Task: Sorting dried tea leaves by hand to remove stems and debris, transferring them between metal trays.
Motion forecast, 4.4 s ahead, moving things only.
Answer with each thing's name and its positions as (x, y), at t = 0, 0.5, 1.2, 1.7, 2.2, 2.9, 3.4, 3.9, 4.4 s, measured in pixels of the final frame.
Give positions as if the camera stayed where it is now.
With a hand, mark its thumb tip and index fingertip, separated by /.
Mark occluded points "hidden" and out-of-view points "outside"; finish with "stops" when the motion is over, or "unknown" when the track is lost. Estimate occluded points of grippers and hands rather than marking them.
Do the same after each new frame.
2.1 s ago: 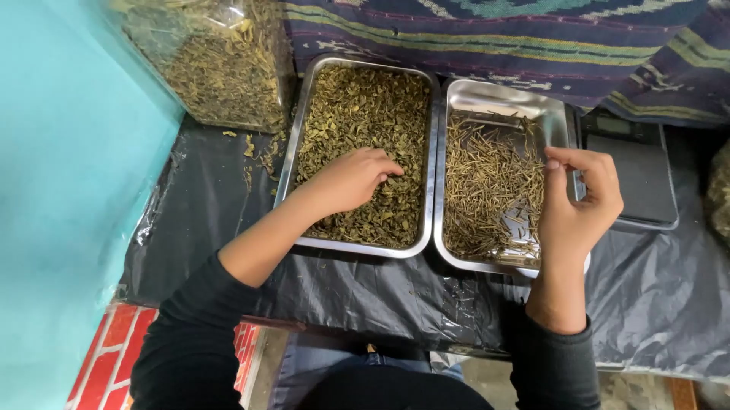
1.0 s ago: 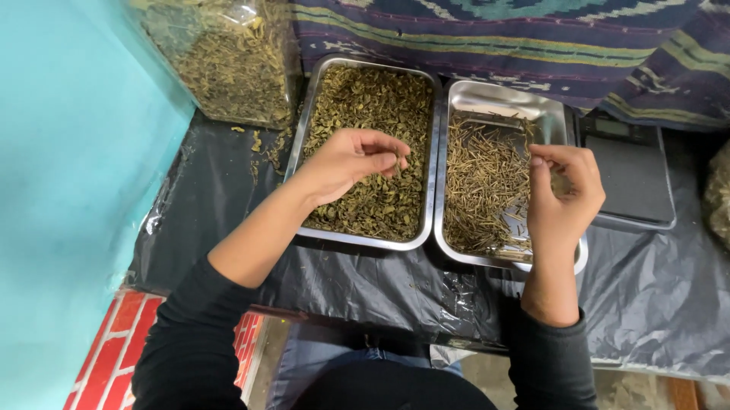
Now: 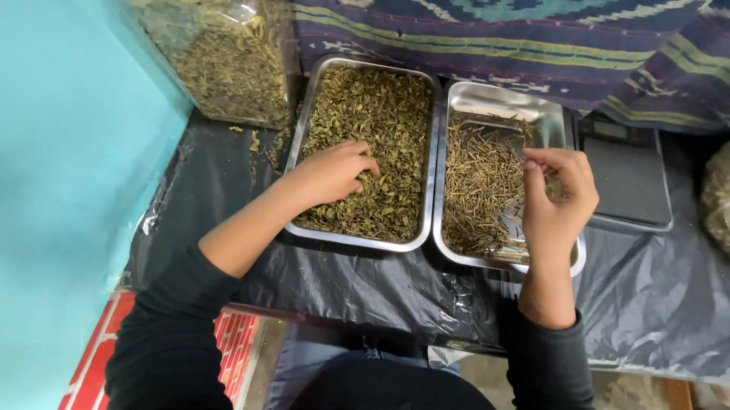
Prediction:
left hand: (359, 192)/(377, 178) (352, 168)/(377, 170) (372, 161)/(386, 137) (401, 155)/(412, 134) (400, 164)/(421, 148) (364, 198)/(363, 198) (339, 153)/(351, 152) (361, 164)/(364, 163) (372, 180)/(369, 179)
right hand: (532, 158)/(525, 154) (534, 159)/(524, 153) (522, 162)/(512, 154) (515, 163)/(507, 156) (441, 182)/(443, 174) (461, 179)/(458, 172) stops

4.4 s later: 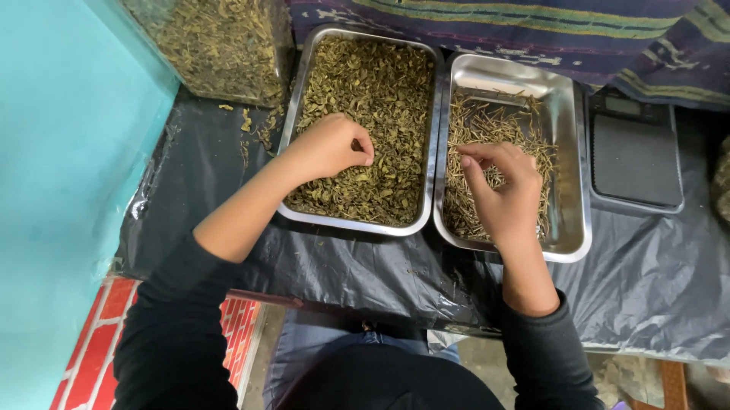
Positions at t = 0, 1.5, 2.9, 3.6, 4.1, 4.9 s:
left hand: (370, 161)/(367, 160) (374, 192)/(410, 165) (399, 177)/(405, 172) (399, 165)/(400, 162) (382, 188)/(399, 175) (345, 129)/(355, 110)
right hand: (465, 157)/(459, 150) (529, 146)/(546, 110) (511, 142)/(516, 124) (506, 141)/(508, 123) (502, 146)/(503, 127) (500, 146)/(502, 126)

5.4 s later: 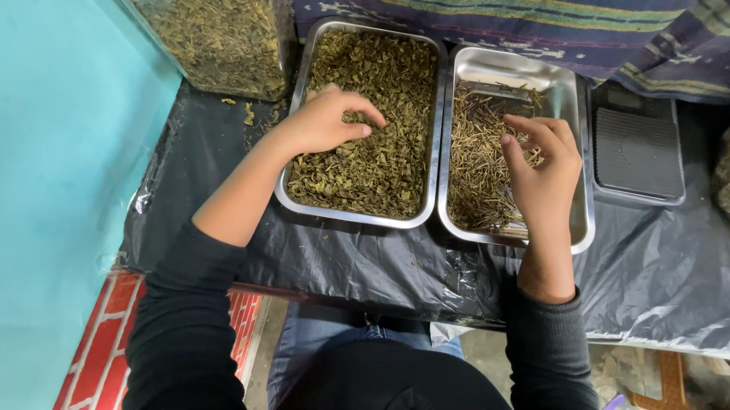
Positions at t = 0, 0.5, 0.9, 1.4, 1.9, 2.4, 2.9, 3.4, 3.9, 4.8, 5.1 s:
small dried tea stem: hidden hidden (383, 132) (386, 126) (412, 154) (413, 161) (413, 160) (424, 168) (536, 134) hidden hidden
left hand: (368, 131)/(381, 122) (374, 152)/(390, 146) (380, 130)/(390, 127) (381, 127)/(391, 117) (405, 155)/(416, 146) (411, 157)/(420, 144) (412, 156)/(422, 145) (395, 140)/(415, 131) (374, 158)/(389, 125) (392, 157)/(400, 157) (398, 142)/(403, 138)
right hand: (505, 137)/(507, 117) (504, 137)/(505, 118) (506, 135)/(508, 116) (502, 136)/(503, 119) (416, 168)/(422, 152) (413, 168)/(420, 165) (413, 168)/(421, 168) (426, 166)/(425, 166) (537, 142)/(542, 138) (506, 144)/(517, 120) (508, 140)/(515, 118)

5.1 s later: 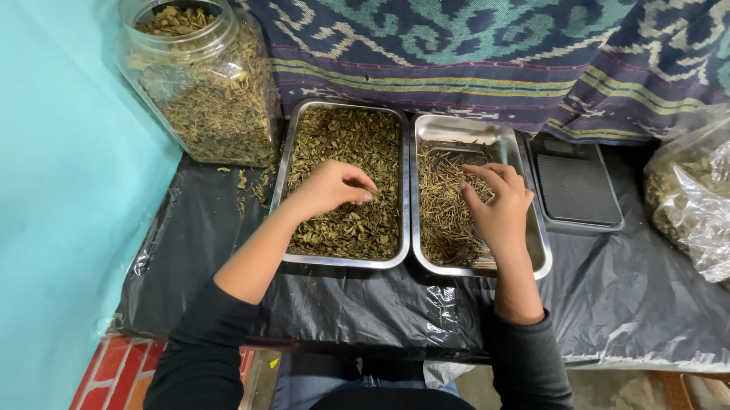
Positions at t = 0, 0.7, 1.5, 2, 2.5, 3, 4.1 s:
dried tea leaf: (374, 197) (318, 118) hidden hidden hidden hidden hidden
left hand: (370, 195)/(374, 192) (314, 128)/(312, 116) (187, 8)/(214, 13) (329, 244)/(349, 198) (373, 240)/(388, 221) (346, 180)/(358, 176) (323, 216)/(325, 222)

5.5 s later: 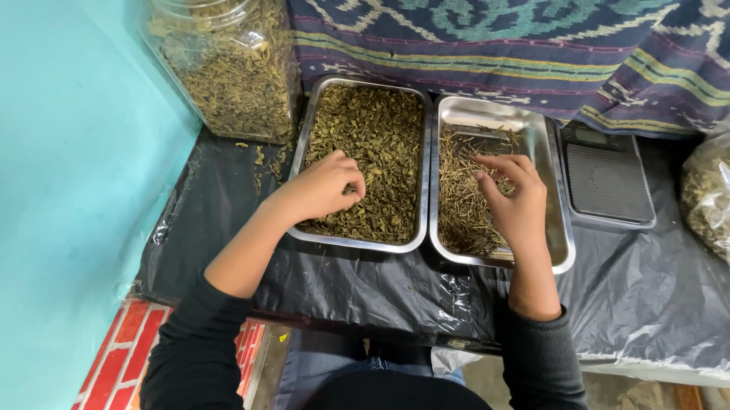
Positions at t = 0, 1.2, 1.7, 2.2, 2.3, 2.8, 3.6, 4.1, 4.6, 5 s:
thin dried tea stem: hidden (444, 190) (488, 182) hidden hidden hidden hidden hidden hidden hidden
dried tea leaf sprig: hidden hidden hidden hidden hidden hidden (403, 172) (398, 171) (382, 163) (321, 74)
left hand: (357, 198)/(356, 201) (443, 190)/(434, 171) (410, 173)/(412, 164) (369, 195)/(383, 174) (369, 188)/(378, 182) (384, 166)/(391, 155) (402, 172)/(407, 160) (396, 170)/(403, 160) (380, 166)/(386, 153) (316, 72)/(323, 51)
right hand: (478, 174)/(478, 160) (441, 200)/(444, 190) (490, 180)/(495, 182) (491, 182)/(490, 172) (492, 179)/(490, 171) (495, 175)/(491, 169) (407, 195)/(409, 186) (404, 194)/(406, 190) (417, 195)/(422, 175) (426, 193)/(426, 186)

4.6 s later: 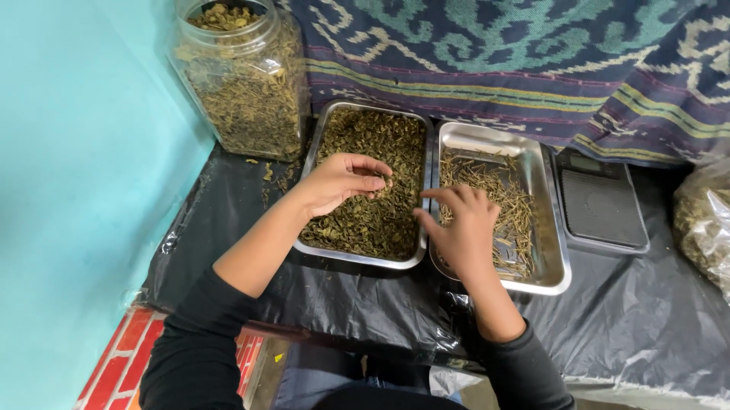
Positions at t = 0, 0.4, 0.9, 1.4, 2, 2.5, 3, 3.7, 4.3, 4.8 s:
dried tea leaf sprig: (387, 182) (332, 99) (233, 13) hidden hidden hidden hidden hidden hidden hidden
left hand: (385, 185)/(390, 173) (328, 98)/(335, 79) outside (222, 5)/outside (262, 23)/(247, 22) (234, 13)/(235, 22) (223, 23)/(239, 27) (263, 4)/(244, 33) outside/(272, 5) (337, 72)/(352, 62)
right hand: (419, 214)/(424, 195) (427, 212)/(428, 205) (428, 212)/(431, 208) (434, 213)/(433, 207) (429, 213)/(426, 209) stops

